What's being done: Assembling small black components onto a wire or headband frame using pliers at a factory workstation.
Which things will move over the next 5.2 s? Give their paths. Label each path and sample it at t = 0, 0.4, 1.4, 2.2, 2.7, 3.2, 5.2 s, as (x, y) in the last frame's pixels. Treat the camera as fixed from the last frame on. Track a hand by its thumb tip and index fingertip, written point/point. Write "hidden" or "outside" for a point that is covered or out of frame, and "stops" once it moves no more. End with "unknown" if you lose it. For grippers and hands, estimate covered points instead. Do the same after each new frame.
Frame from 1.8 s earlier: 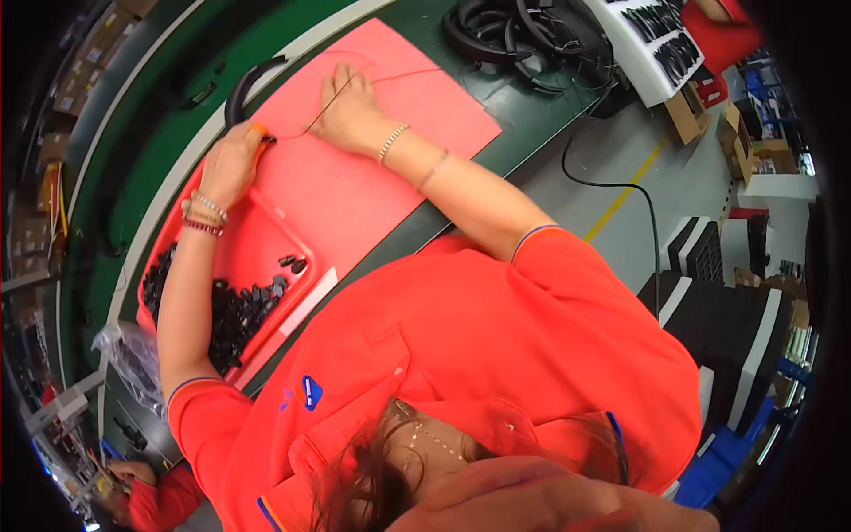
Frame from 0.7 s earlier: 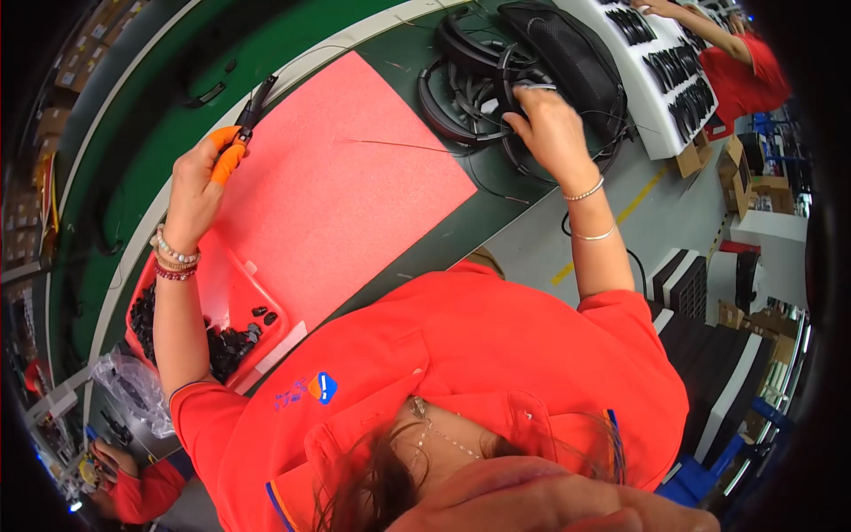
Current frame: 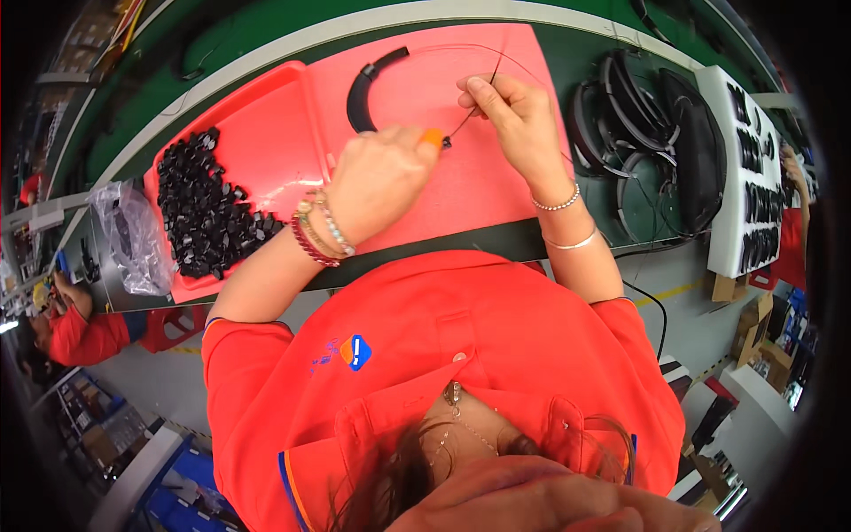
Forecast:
black headband with wires: (358, 105) (349, 147) (378, 201) (359, 173) (364, 185) (366, 191) (387, 218)
small black plastic part: hidden hidden hidden (261, 105) (359, 122) (370, 128) (467, 142)
left hand: (421, 160)/(428, 144) (430, 167)/(432, 147) (377, 119)/(380, 115) (260, 117)/(263, 92) (335, 133)/(336, 106) (352, 141)/(351, 113) (366, 110)/(360, 108)
right hand: (476, 80)/(464, 85) (441, 96)/(436, 114) (393, 130)/(390, 127) (395, 130)/(397, 130) (379, 140)/(383, 146) (386, 137)/(388, 148) (368, 34)/(375, 43)

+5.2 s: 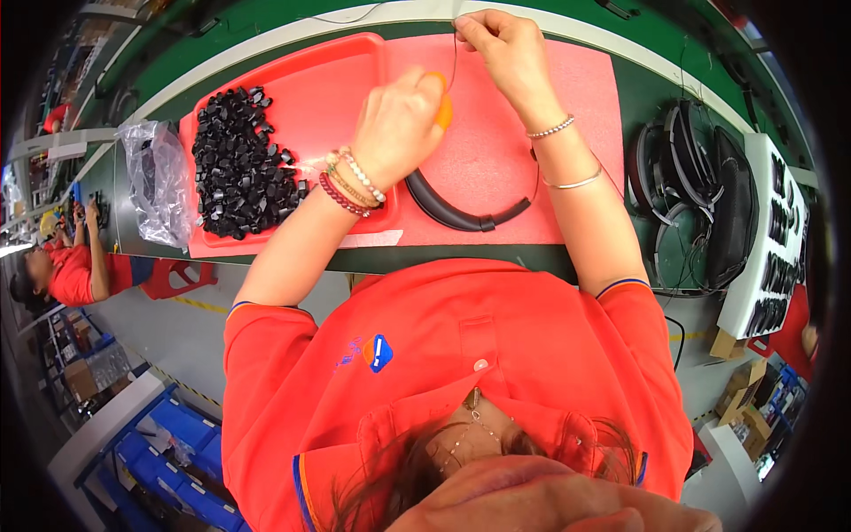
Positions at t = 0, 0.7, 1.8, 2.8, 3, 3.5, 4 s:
black headband with wires: (439, 211) (448, 230) (441, 245) stops
small black plastic part: hidden hidden hidden (343, 94) (363, 107) (391, 125) (394, 124)
left hand: (440, 98)/(435, 95) (443, 120)/(435, 118) (409, 85)/(411, 79) (330, 99)/(338, 79) (360, 111)/(363, 87) (383, 117)/(384, 108) (388, 110)/(381, 89)
right hand: (456, 22)/(459, 33) (436, 59)/(450, 76) (435, 87)/(430, 97) (424, 104)/(426, 108) (420, 114)/(426, 114) (409, 133)/(420, 131) (403, 131)/(411, 103)

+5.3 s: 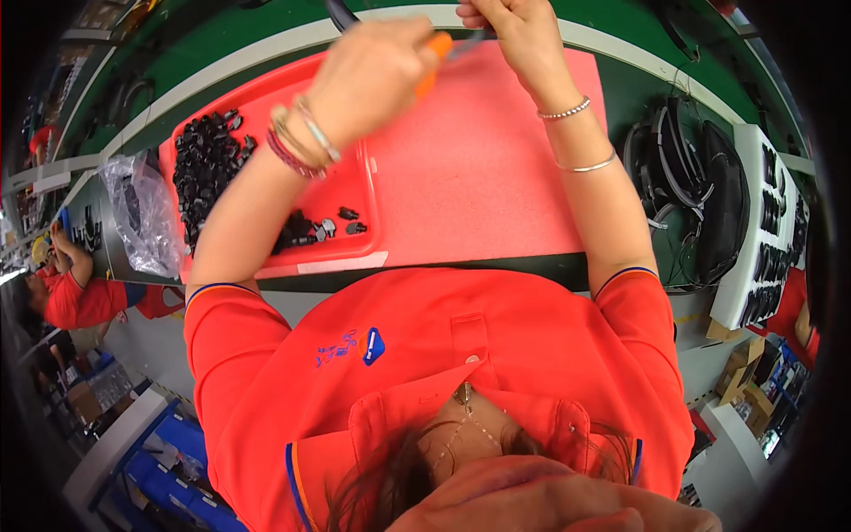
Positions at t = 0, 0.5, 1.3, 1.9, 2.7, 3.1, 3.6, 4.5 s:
black headband with wires: (346, 19) (443, 232) (423, 230) (414, 216) (415, 220) (415, 220) (419, 220) (431, 209)
left hand: (421, 65)/(435, 43) (461, 173)/(469, 153) (412, 127)/(413, 122) (256, 134)/(249, 131) (392, 127)/(391, 110) (406, 131)/(396, 117) (379, 108)/(383, 104) (422, 107)/(410, 107)
right hand: outside/(467, 12) (484, 107)/(470, 113) (437, 123)/(421, 132) (429, 134)/(430, 132) (417, 147)/(431, 143) (416, 148)/(433, 129) (413, 144)/(424, 129) (413, 62)/(411, 68)

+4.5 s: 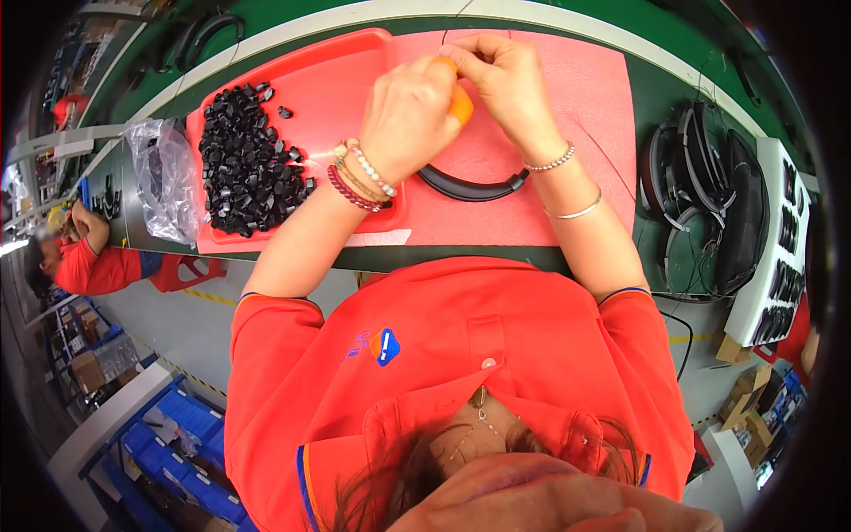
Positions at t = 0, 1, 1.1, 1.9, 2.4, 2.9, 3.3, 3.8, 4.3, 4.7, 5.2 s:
black headband with wires: (459, 190) (453, 188) (453, 187) (448, 189) (448, 186) (443, 185) (438, 184) (442, 181) (455, 199) outside hidden
small black plastic part: hidden hidden hidden (514, 90) (514, 90) (514, 90) (514, 90) (514, 90) (514, 90) outside hidden
small black plastic part: hidden hidden hidden hidden hidden (359, 86) (397, 96) (405, 102) (436, 97) hidden hidden
left hand: (455, 89)/(444, 88) (432, 89)/(433, 74) (433, 92)/(434, 78) (390, 89)/(389, 83) (287, 110)/(273, 111) (338, 93)/(345, 70) (369, 101)/(377, 85) (385, 107)/(390, 92) outside outside (456, 162)/(467, 142)
right hand: (449, 46)/(446, 52) (461, 96)/(472, 73) (460, 98)/(473, 75) (409, 97)/(405, 103) (420, 98)/(423, 104) (410, 109)/(414, 115) (405, 115)/(419, 114) (398, 123)/(415, 98) (446, 152)/(466, 131) (546, 10)/(552, 5) (503, 48)/(486, 58)

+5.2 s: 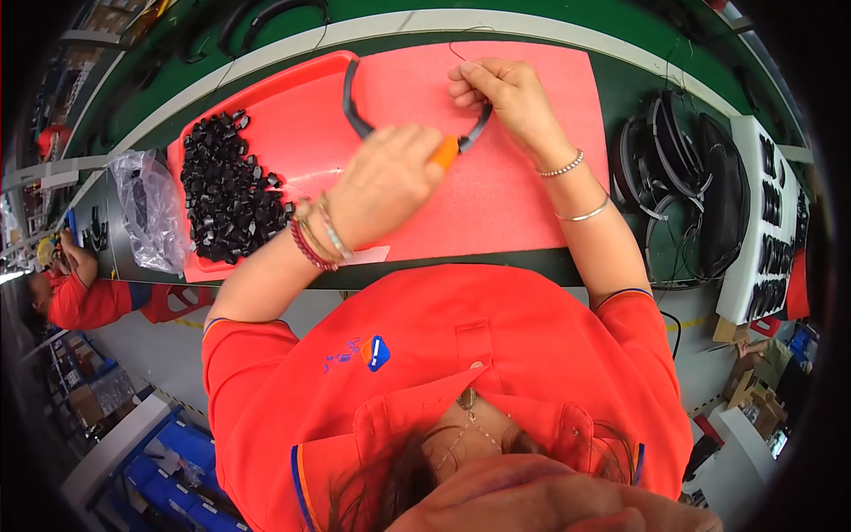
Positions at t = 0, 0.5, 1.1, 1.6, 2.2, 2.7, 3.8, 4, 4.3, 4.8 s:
black headband with wires: (372, 134) (460, 238) (456, 236) (446, 232) (443, 229) (438, 227) (450, 228) stops
small black plastic part: hidden hidden hidden hidden (269, 100) (390, 141) (523, 100) hidden hidden hidden
left hand: (428, 178)/(438, 158) (450, 146)/(458, 121) (438, 134)/(439, 124) (391, 134)/(387, 133) (275, 109)/(275, 96) (379, 140)/(387, 121) (406, 80)/(375, 59) (398, 90)/(385, 87) (400, 104)/(393, 96) (392, 100)/(392, 86)
right hand: (469, 62)/(453, 73) (479, 116)/(463, 119) (465, 148)/(453, 155) (416, 155)/(420, 137) (430, 130)/(433, 140) (428, 148)/(437, 148) (516, 94)/(529, 81) (460, 76)/(476, 74) (404, 77)/(425, 97) (404, 105)/(422, 107)

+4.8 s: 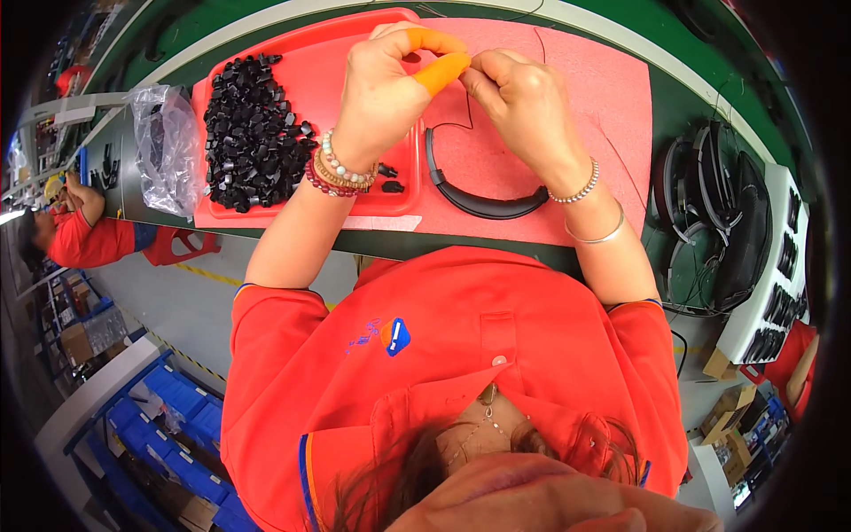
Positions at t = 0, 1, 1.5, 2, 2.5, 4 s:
small black plastic part: hidden hidden (400, 61) (423, 86) (482, 79) hidden
left hand: (452, 64)/(454, 50) (279, 56)/(276, 41) (381, 67)/(388, 47) (408, 85)/(407, 70) outside (499, 224)/(529, 210)
right hand: (463, 72)/(481, 78) (434, 79)/(433, 86) (435, 90)/(436, 100) (431, 103)/(451, 94) (468, 95)/(493, 79) (547, 77)/(538, 78)

